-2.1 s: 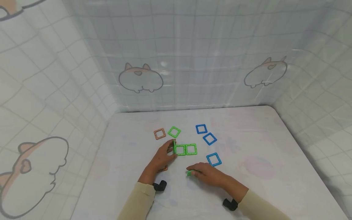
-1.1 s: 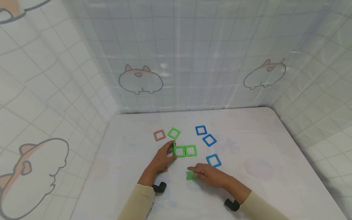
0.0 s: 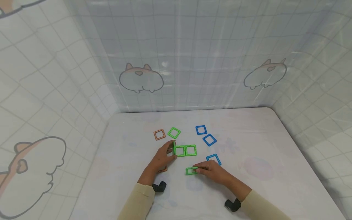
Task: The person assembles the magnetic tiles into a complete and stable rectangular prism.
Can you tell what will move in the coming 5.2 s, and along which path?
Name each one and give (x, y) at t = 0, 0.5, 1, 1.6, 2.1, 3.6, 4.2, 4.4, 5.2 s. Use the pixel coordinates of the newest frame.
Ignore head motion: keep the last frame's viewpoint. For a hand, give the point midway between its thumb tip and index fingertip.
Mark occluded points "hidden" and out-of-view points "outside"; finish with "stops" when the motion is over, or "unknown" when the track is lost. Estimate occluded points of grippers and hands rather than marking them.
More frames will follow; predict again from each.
green square magnetic tile: (191, 171) (193, 156) (192, 147) (186, 141) (182, 141) stops
right hand: (190, 170) (192, 157) (191, 147) (184, 140) (180, 141) (178, 141) (178, 142) (178, 142) (185, 137)

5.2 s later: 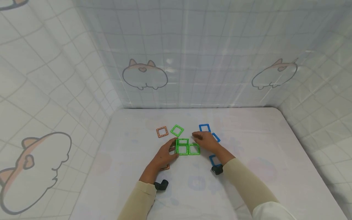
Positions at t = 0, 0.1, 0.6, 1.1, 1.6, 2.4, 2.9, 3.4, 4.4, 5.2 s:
green square magnetic tile: (177, 130) (177, 130) (177, 130) (177, 130) (177, 130) (176, 131) (177, 131) (180, 129) (186, 128) (193, 132)
right hand: (188, 137) (188, 136) (184, 135) (181, 135) (177, 133) (173, 133) (174, 132) (176, 130) (183, 127) (191, 131)

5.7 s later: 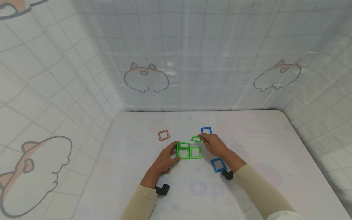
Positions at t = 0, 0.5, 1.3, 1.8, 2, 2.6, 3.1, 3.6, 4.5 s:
right hand: (194, 138) (195, 143) (193, 145) (192, 144) (192, 144) (192, 143) (193, 144) stops

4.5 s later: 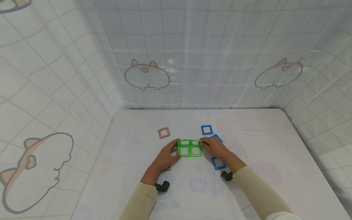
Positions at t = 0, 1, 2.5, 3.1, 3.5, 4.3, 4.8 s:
right hand: (194, 144) (195, 144) (207, 141) (211, 139) (212, 138) (216, 138) (219, 140)

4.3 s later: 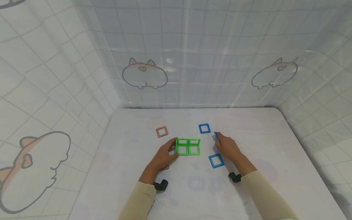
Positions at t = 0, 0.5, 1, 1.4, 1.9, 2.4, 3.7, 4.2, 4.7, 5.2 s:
blue square magnetic tile: (217, 136) (220, 136) (220, 137) (219, 139) (211, 145) (205, 148) (201, 148) stops
right hand: (213, 137) (217, 138) (218, 140) (216, 144) (207, 152) (200, 155) (196, 156) stops

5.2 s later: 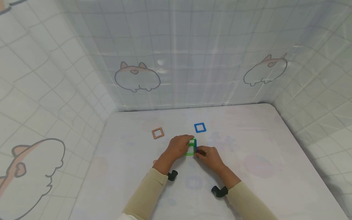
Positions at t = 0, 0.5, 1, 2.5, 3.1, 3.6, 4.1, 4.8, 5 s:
right hand: (190, 154) (191, 154) (191, 153) (195, 151) (206, 159) (207, 162) (208, 162) stops

